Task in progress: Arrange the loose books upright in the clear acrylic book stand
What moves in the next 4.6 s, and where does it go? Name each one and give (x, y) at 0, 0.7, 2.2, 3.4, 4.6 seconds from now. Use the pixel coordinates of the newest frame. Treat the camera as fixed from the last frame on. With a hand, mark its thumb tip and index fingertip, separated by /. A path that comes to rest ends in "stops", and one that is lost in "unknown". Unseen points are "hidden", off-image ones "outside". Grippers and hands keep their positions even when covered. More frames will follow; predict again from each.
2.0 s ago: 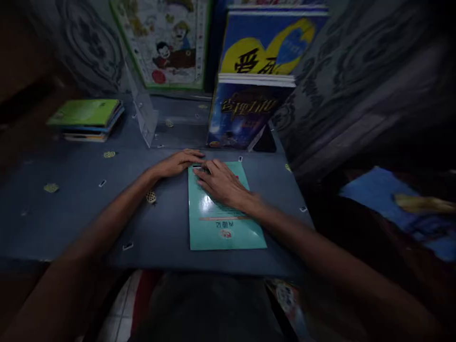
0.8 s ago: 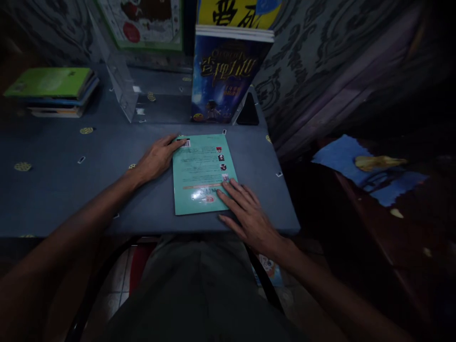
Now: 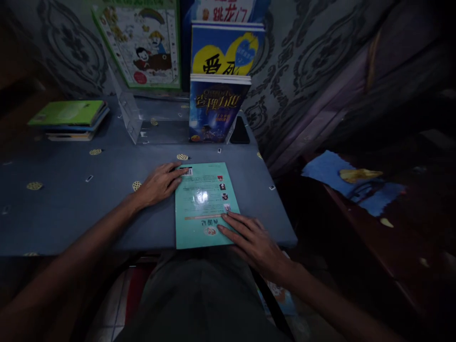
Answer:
teal and white Journey to the West book: (205, 202) (224, 193) (208, 182) stops
left hand: (182, 179)/(188, 170) (181, 184)/(194, 174) (182, 161)/(188, 152) (204, 160)/(216, 154) (213, 158)/(223, 156)
right hand: (230, 242)/(217, 227) (259, 209)/(248, 193) (219, 146)/(220, 142) (225, 157)/(216, 146) (172, 243)/(164, 218)

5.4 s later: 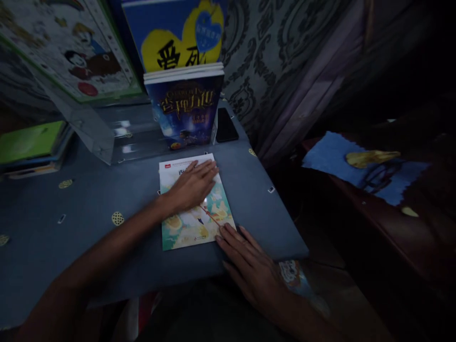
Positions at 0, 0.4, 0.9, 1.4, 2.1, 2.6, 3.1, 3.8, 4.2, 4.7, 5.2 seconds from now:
teal and white Journey to the West book: (194, 199) (194, 199) (195, 199) (197, 198) (193, 197) (193, 198) (192, 198) (191, 198) (178, 202) stops
left hand: (212, 181)/(219, 170) (175, 182)/(178, 165) (173, 183)/(175, 166) (174, 183)/(175, 167) (199, 246)/(200, 209) (197, 249)/(205, 226) (197, 248)/(208, 230) (214, 268)/(206, 230) (185, 238)/(174, 211) (205, 231)/(205, 215) (205, 229)/(206, 215)
right hand: (228, 259)/(216, 237) (229, 258)/(215, 238) (198, 211)/(187, 195) (194, 173)/(188, 162) (203, 167)/(199, 158) (218, 178)/(215, 166) (218, 177)/(213, 171) (219, 177)/(214, 169) (228, 216)/(217, 216) (231, 221)/(217, 215) (231, 222)/(217, 216)

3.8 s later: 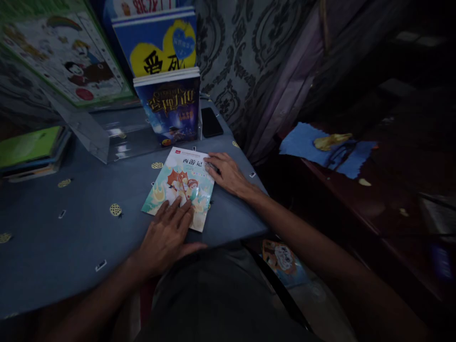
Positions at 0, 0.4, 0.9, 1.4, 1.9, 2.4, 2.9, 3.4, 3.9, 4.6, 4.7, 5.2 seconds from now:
teal and white Journey to the West book: (182, 185) (170, 187) (170, 187) (170, 187) (170, 187) (183, 189) (188, 173) (189, 173) (189, 176) (185, 173) stops
left hand: (204, 241)/(196, 211) (177, 218)/(167, 197) (195, 212)/(195, 199) (194, 210)/(196, 199) (183, 195)/(183, 183) (161, 188)/(160, 178) (166, 173)/(167, 167) (167, 166)/(169, 160) (167, 166)/(168, 159) (168, 167)/(169, 157) (168, 167)/(169, 157) (150, 152)/(154, 142)
right hand: (206, 166)/(202, 160) (212, 194)/(205, 198) (215, 198)/(204, 195) (216, 199)/(204, 196) (206, 217)/(199, 206) unknown

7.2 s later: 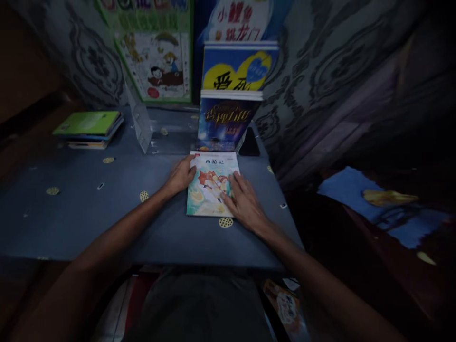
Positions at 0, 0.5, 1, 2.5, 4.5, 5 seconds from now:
teal and white Journey to the West book: (213, 181) (215, 182) (215, 184) (203, 184) (133, 11) (139, 12)
left hand: (194, 167)/(197, 157) (198, 158)/(201, 165) unknown
right hand: (221, 194)/(226, 175) (223, 193)/(226, 174) (235, 185)/(249, 162) (233, 195)/(232, 187) (179, 12)/(177, 14) (182, 19)/(182, 21)

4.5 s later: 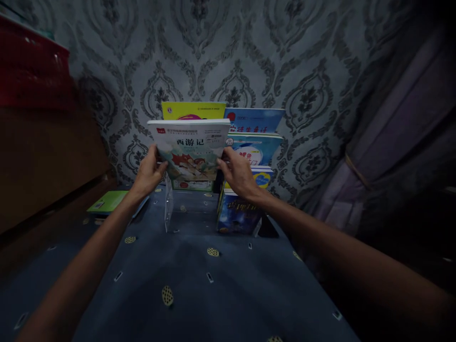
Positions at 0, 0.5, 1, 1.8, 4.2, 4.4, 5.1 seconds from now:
teal and white Journey to the West book: (191, 157) (191, 155) (192, 158) (193, 165) stops
left hand: (168, 163)/(166, 148) (171, 162)/(168, 148) (172, 162)/(171, 151) (170, 165)/(167, 149) (173, 169)/(174, 149) (169, 149)/(169, 138) (173, 129)/(170, 131)
right hand: (218, 161)/(216, 161) (217, 160)/(217, 161) (216, 160)/(216, 162) (223, 154)/(218, 136) (220, 205)/(207, 198) (221, 207)/(207, 200) (222, 216)/(212, 213)

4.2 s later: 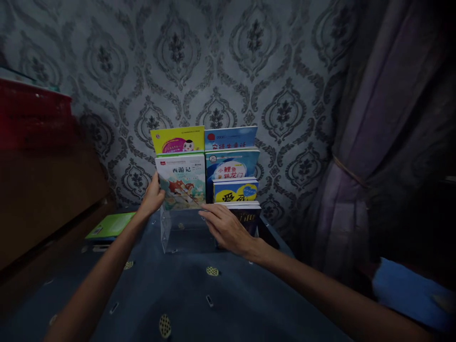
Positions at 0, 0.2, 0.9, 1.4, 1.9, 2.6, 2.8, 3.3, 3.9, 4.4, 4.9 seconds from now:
thin lime green book: (112, 226) (112, 226) (112, 226) (112, 226) (112, 226) (115, 227) (115, 232) (117, 288) outside (241, 336) (245, 341)
left hand: (165, 189)/(165, 170) (159, 171)/(159, 161) (161, 154)/(159, 155) (159, 154)/(156, 155) (148, 170)/(151, 171) (135, 236)/(131, 226) (127, 241)/(128, 233) (121, 323)/(137, 299) outside outside outside/(234, 329)
right hand: (208, 221)/(196, 214) (210, 223)/(196, 217) (213, 232)/(203, 230) (213, 244)/(203, 241) (220, 259)/(209, 255) (228, 285)/(216, 282) (228, 286)/(217, 284) (227, 293)/(217, 292) (230, 295)/(221, 288) (225, 324)/(211, 302) (233, 286)/(226, 264)

